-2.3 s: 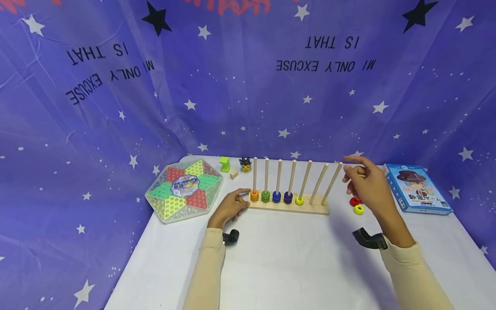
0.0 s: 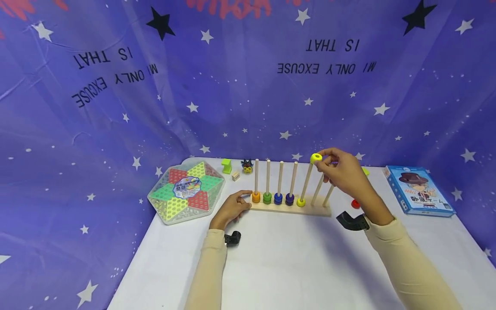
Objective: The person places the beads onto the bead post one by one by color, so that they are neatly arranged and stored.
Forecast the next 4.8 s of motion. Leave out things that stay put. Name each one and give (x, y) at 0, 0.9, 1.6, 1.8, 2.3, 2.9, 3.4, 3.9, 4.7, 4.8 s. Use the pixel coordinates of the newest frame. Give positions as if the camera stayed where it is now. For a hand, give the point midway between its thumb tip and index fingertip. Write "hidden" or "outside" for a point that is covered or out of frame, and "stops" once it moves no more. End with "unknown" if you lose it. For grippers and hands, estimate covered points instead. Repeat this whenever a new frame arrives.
yellow bead: (316, 158) (312, 163) (302, 199) stops
red bead: (363, 201) (363, 201) (363, 201) (363, 201) (363, 202) (366, 188) (342, 161) (327, 167) (312, 203) (312, 203)
right hand: (316, 159) (316, 160) (343, 159) (364, 175) (362, 202) (364, 188) (340, 163) (326, 165) (357, 200) (355, 203)

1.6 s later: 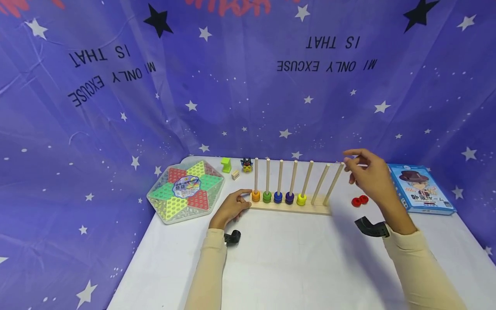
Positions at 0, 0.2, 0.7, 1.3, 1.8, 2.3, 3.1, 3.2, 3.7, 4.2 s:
red bead: (363, 200) (363, 200) (364, 201) (366, 186) (343, 160) (327, 166) (312, 202) stops
red bead: (356, 202) (356, 202) (356, 202) (356, 202) (356, 202) (356, 202) (352, 204) (352, 204) (353, 200) (350, 160)
right hand: (344, 158) (365, 174) (363, 200) (365, 187) (340, 162) (327, 164) (357, 199) (355, 202) (353, 198) (347, 161)

